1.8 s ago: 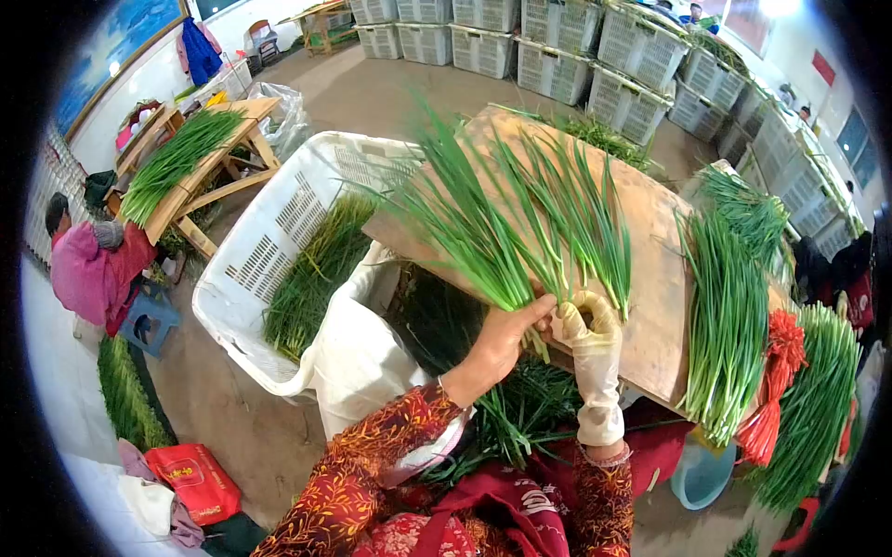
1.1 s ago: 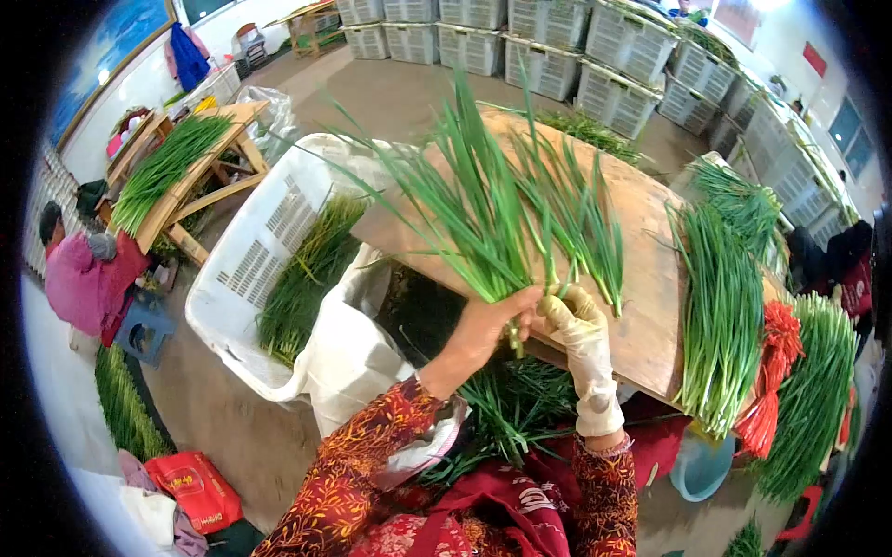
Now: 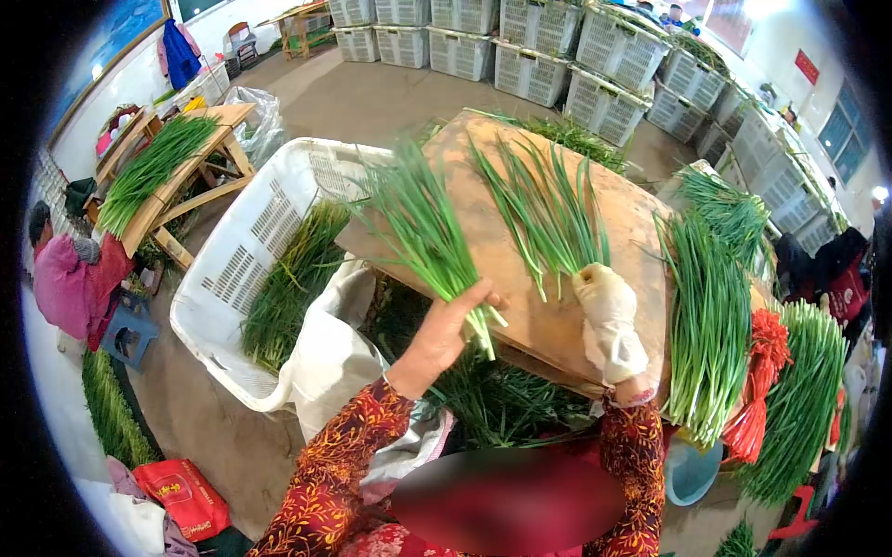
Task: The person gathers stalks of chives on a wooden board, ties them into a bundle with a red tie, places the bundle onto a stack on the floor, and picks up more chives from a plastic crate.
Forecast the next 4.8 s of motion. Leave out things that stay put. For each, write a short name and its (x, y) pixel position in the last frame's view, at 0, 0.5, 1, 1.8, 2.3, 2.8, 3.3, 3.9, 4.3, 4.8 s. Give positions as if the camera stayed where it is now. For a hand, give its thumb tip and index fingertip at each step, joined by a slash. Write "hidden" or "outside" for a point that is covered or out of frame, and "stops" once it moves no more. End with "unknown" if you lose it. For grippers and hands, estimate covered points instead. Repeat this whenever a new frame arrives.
handful of green chives: (433, 244) (468, 257) (427, 254) (432, 256) (446, 258) (433, 250) (469, 261) (454, 258) (439, 260) (404, 258)
small bunch of loose chive stalks: (560, 220) (580, 238) (572, 226) (579, 232) (574, 229) (575, 226) (573, 263) (572, 262) (585, 268) (575, 258)
left hand: (484, 285)/(487, 290) (525, 304)/(532, 301) (476, 287)/(478, 288) (474, 285)/(478, 282) (494, 303)/(497, 301) (480, 292)/(486, 288) (525, 310)/(525, 305) (511, 312)/(508, 302) (479, 295)/(490, 297) (452, 291)/(459, 291)
right hand: (576, 278)/(586, 280) (538, 339)/(535, 340) (580, 287)/(589, 289) (556, 304)/(564, 299) (592, 299)/(580, 303) (595, 302)/(601, 298) (546, 332)/(543, 331) (537, 333)/(545, 324) (515, 364)/(518, 358) (525, 336)/(552, 336)

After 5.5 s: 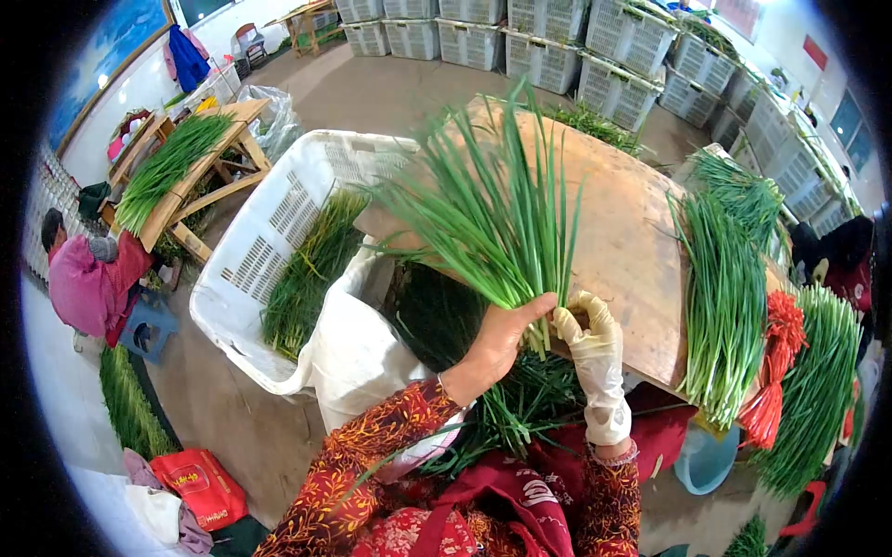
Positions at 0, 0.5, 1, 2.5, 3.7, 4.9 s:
handful of green chives: (505, 234) (467, 222) (471, 223) (545, 295) (586, 242) (596, 301)
left hand: (548, 291)/(543, 281) (513, 256)/(517, 255) (531, 289)/(527, 269) (586, 357)/(600, 360) (643, 301)/(649, 288) (626, 412)/(634, 394)
right hand: (558, 315)/(568, 306) (525, 407)/(525, 404) (547, 308)/(557, 308) (597, 378)/(590, 382) (545, 452)/(542, 440) (600, 408)/(656, 341)

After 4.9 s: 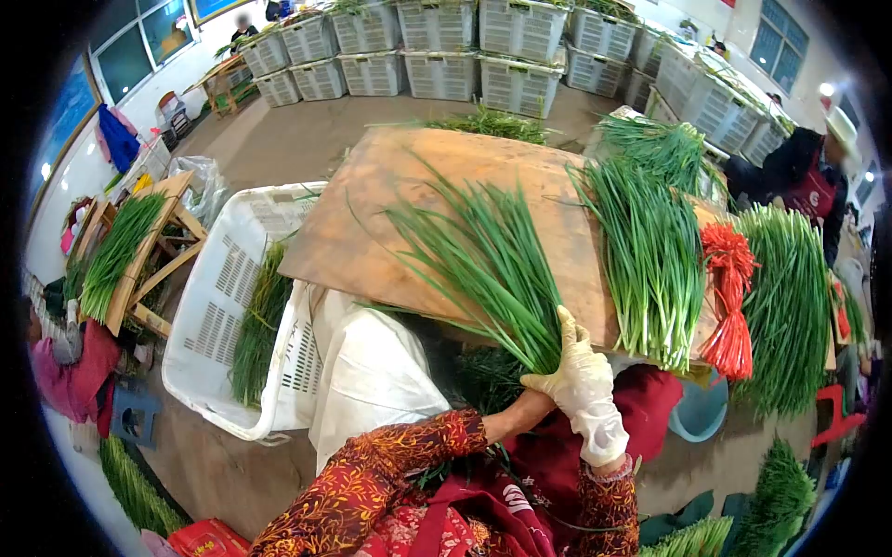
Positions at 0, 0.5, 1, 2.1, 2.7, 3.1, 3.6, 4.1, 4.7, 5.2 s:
handful of green chives: (502, 285) (534, 279) (719, 232) hidden hidden hidden hidden hidden hidden hidden
large bundle of chives: (651, 258) (651, 258) (651, 258) (650, 263) (648, 265) (651, 268) (631, 269) stops
single chive stalk: hidden (471, 208) (471, 208) (471, 208) (471, 208) (471, 208) (471, 208) (473, 235) hidden hidden
left hand: (567, 382)/(573, 364) (557, 388)/(575, 386) (736, 217)/(735, 224) (640, 236)/(626, 193) (621, 270)/(615, 236) (660, 277)/(635, 250) (629, 281)/(599, 256) (497, 234)/(484, 206) (562, 429)/(586, 412) (722, 227)/(721, 224)
right hand: (531, 385)/(569, 306) (567, 369)/(590, 318) (699, 313)/(745, 269) (683, 295)/(692, 286) (685, 295)/(691, 284) (667, 296)/(674, 270) (670, 306)/(668, 289) (700, 322)/(687, 303) (724, 322)/(725, 315) (717, 233)/(727, 217)

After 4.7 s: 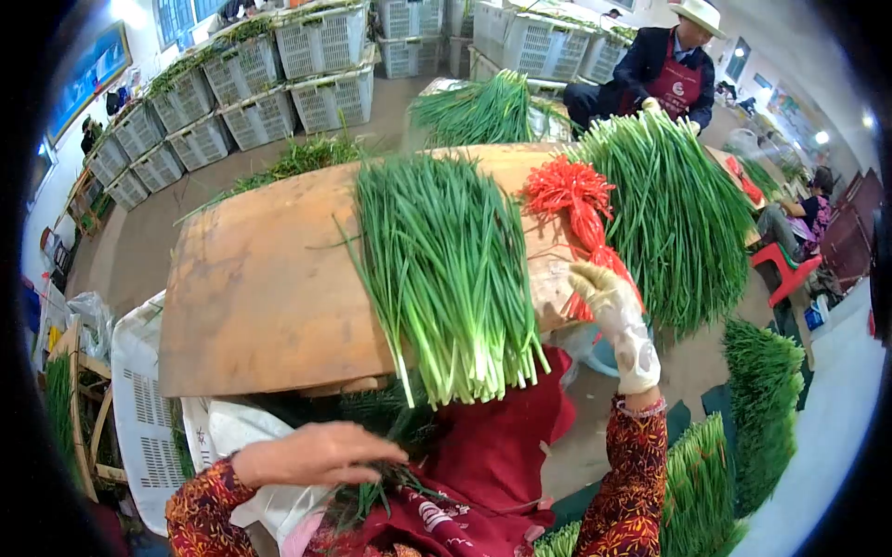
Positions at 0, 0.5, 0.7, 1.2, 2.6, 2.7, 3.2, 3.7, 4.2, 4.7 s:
red plastic tie: hidden hidden hidden hidden hidden hidden (376, 502) (430, 499) (480, 493) (515, 476)
left hand: (380, 482)/(404, 456) (518, 177)/(522, 172) (523, 162)/(523, 158) (554, 171)/(552, 160) (376, 449)/(379, 424) (351, 473)/(354, 449) (364, 510)/(367, 497) (395, 482)/(400, 479) (354, 549)/(343, 546) (393, 529)/(386, 542)
right hand: (572, 279)/(575, 268) (547, 173)/(553, 151) (540, 176)/(545, 171) (550, 177)/(557, 170) (372, 450)/(346, 401) (363, 471)/(345, 431) (384, 501)/(376, 496) (398, 497)/(397, 491) (366, 550)/(363, 539) (408, 536)/(406, 525)

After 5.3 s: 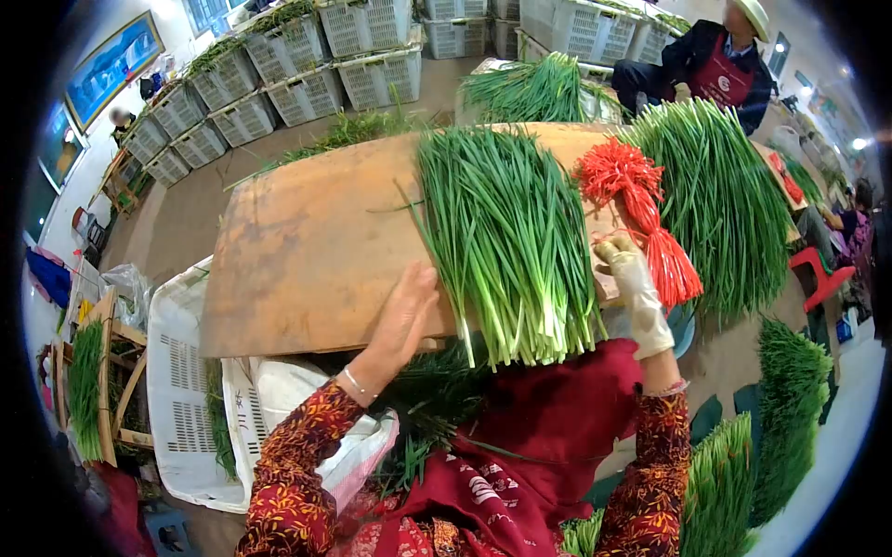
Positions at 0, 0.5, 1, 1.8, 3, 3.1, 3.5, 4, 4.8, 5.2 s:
large bundle of chives: (509, 244) (494, 248) (450, 289) (445, 291) (445, 291) (445, 291) (445, 291) (444, 282) (398, 243) (399, 234)
red plastic tie: (602, 245) hidden hidden hidden hidden hidden (364, 366) (395, 287) (381, 285) (375, 284)
left hand: (424, 276)/(425, 263) (471, 269)/(458, 246) (380, 314)/(379, 299) (350, 376)/(365, 368) (402, 368)/(414, 365) (372, 375)/(380, 373) (342, 367)/(355, 364) (410, 292)/(404, 290) (404, 315)/(369, 260) (400, 295)/(370, 254)
right hand: (600, 243)/(595, 248) (534, 255)/(530, 260) (529, 291)/(531, 291) (551, 347)/(547, 348) (536, 354)/(535, 358) (547, 348)/(545, 353) (558, 326)/(561, 334) (480, 272)/(487, 290) (372, 259)/(374, 269) (360, 285)/(376, 285)

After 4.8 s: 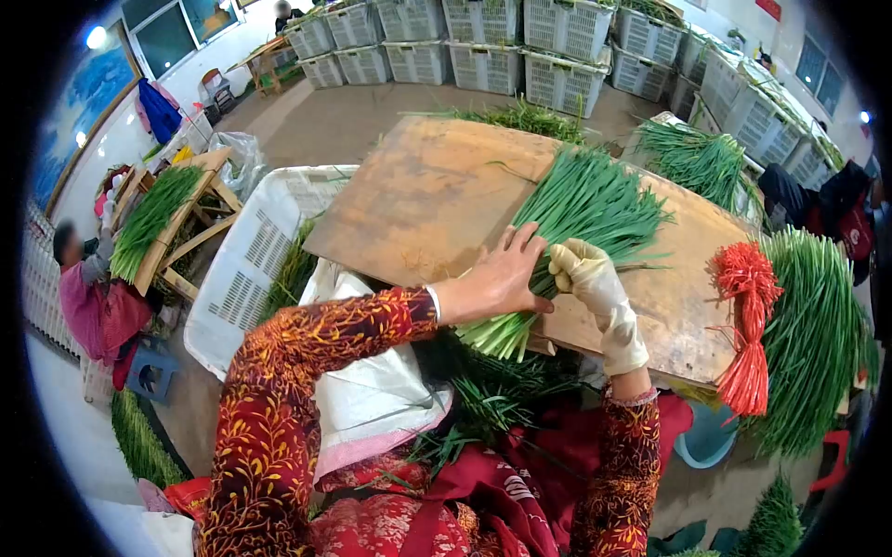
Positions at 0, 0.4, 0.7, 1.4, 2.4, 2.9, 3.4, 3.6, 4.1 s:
large bundle of chives: (560, 244) (564, 237) (555, 247) (561, 239) (543, 252) stops
red plastic tie: (548, 274) (542, 270) (537, 268) (550, 234) (504, 224) (503, 227) stops
left hand: (549, 310)/(539, 247) (551, 291)/(540, 242) (555, 294)/(536, 256) (536, 292)/(530, 238) (492, 225)/(496, 218) (495, 229)/(495, 222) (492, 232)/(492, 209) (495, 236)/(496, 207) (492, 229)/(498, 223)
right hand: (553, 248)/(546, 257) (535, 265)/(543, 272) (591, 262)/(589, 262) (548, 251)/(554, 250) (511, 240)/(516, 244) stops

